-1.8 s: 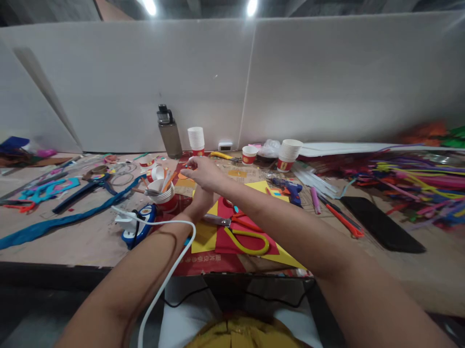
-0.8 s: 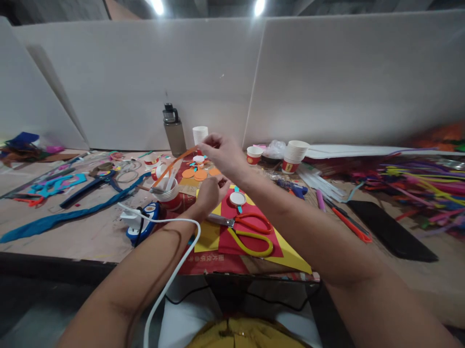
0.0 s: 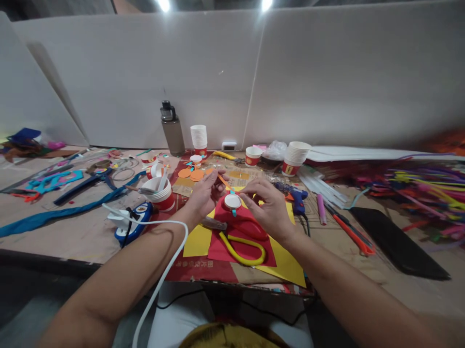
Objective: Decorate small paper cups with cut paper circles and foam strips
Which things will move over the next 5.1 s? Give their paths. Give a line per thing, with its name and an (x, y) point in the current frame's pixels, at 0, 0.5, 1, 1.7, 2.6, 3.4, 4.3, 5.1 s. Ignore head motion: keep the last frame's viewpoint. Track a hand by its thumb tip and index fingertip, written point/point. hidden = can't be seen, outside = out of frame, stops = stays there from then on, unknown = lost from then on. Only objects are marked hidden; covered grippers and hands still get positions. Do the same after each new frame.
orange strip: (227, 185) (221, 186) (235, 203) (238, 200) (240, 193) (242, 194) (241, 191) (241, 189)
left hand: (218, 170)/(224, 171) (208, 167)/(212, 168) (240, 188)/(240, 197) (247, 200)/(248, 207) (244, 194)/(242, 205) (245, 196)/(241, 206) (243, 192)/(240, 201) (244, 192)/(239, 198)
right hand: (242, 194)/(241, 196) (241, 202)/(235, 201) (244, 193)/(243, 195) (248, 190)/(248, 191) (244, 193)/(244, 185) (246, 190)/(245, 194) (245, 191)/(243, 192) (307, 177)/(310, 181)

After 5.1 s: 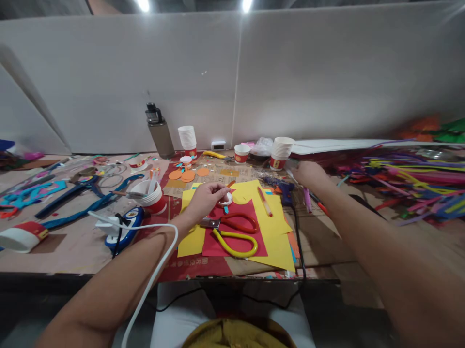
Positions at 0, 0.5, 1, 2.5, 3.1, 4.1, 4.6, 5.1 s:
orange strip: (230, 186) (232, 186) (232, 187) (234, 189) (236, 192) (238, 194) (238, 194) (244, 203)
left hand: (232, 188)/(229, 194) (234, 189)/(231, 196) (234, 190)/(231, 197) (234, 192)/(233, 198) (236, 195)/(234, 202) (237, 197)/(234, 204) (237, 197)/(234, 204) (240, 204)/(239, 209)

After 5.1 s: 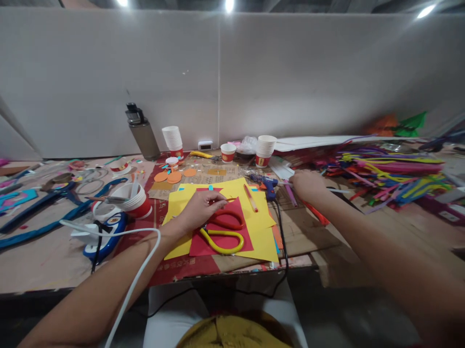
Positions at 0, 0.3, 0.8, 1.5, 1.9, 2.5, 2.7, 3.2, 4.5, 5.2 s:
orange strip: (230, 200) (243, 209) (283, 214) hidden hidden hidden hidden hidden (214, 179) hidden
blue hot glue gun: (270, 185) (270, 185) (270, 185) (269, 185) (270, 185) (270, 185) (270, 186) (268, 185) (258, 173) (265, 178)
left hand: (226, 202)/(226, 206) (239, 210)/(239, 213) (276, 214)/(274, 215) (268, 205)/(269, 208) (267, 206)/(269, 209) (267, 207)/(268, 209) (268, 207)/(268, 209) (267, 207)/(268, 209) (215, 177)/(216, 179) (229, 187)/(228, 191)
right hand: (295, 183)/(294, 187) (294, 183)/(293, 186) (294, 182)/(294, 186) (294, 182)/(294, 186) (294, 182)/(294, 186) (295, 183)/(294, 186) (294, 183)/(293, 187) (287, 182)/(284, 183) (264, 181)/(265, 172) (222, 187)/(225, 187)

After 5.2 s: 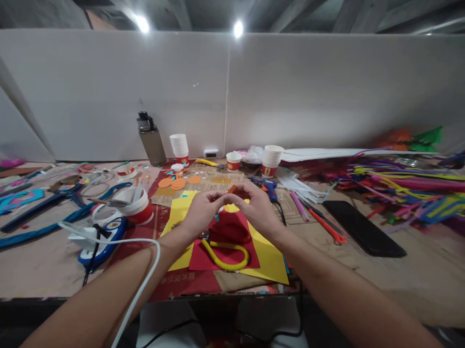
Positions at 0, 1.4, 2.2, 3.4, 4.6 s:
orange strip: hidden (230, 194) (228, 192) (232, 198) (221, 189)
left hand: (235, 196)/(233, 200) (234, 199)/(231, 204) (234, 197)/(232, 198) (235, 203)/(236, 206) (215, 181)/(209, 184)

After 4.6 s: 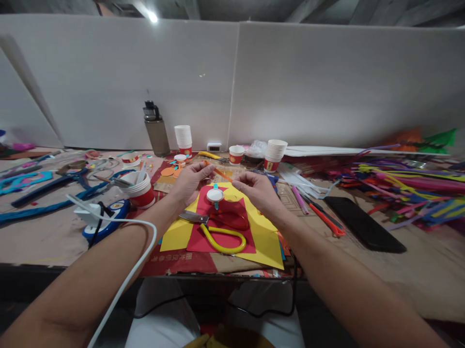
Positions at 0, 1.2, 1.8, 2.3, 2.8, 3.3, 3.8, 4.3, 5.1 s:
orange strip: (222, 175) (220, 172) (221, 179) (222, 179) (222, 181) (197, 154) (188, 150) (201, 178) (202, 181)
scissors with red and yellow handles: (204, 220) (204, 220) (204, 220) (204, 220) (204, 220) (204, 220) (209, 213) (238, 179) (231, 187)
left hand: (216, 165)/(211, 169) (201, 156)/(206, 166) (215, 164)/(215, 169) (209, 162)/(213, 162) (208, 163)/(213, 161) (196, 151)/(198, 151) (182, 140)/(182, 142) (198, 155)/(197, 158) (200, 161)/(200, 162)
right hand: (232, 182)/(235, 187) (233, 181)/(238, 187) (227, 186)/(231, 192) (227, 186)/(231, 192) (227, 187)/(230, 192) (220, 229)/(218, 220) (228, 226)/(214, 209) (237, 192)/(228, 185) (234, 198)/(231, 200)

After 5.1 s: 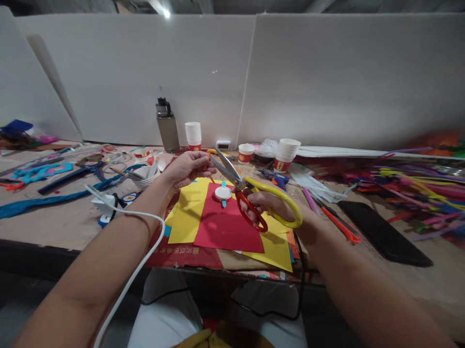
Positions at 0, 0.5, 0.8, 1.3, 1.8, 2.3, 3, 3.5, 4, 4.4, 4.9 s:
orange strip: (211, 178) (211, 177) (211, 177) (211, 162) (211, 160) hidden hidden hidden hidden hidden hidden
left hand: (210, 158)/(210, 159) (210, 158)/(210, 159) (212, 158)/(210, 160) (214, 161)/(211, 163) (212, 160)/(210, 161) (214, 165)/(210, 167) (214, 165)/(210, 166) (215, 165)/(210, 166) (214, 166)/(211, 167) (214, 166)/(211, 168) (193, 145)/(192, 146)

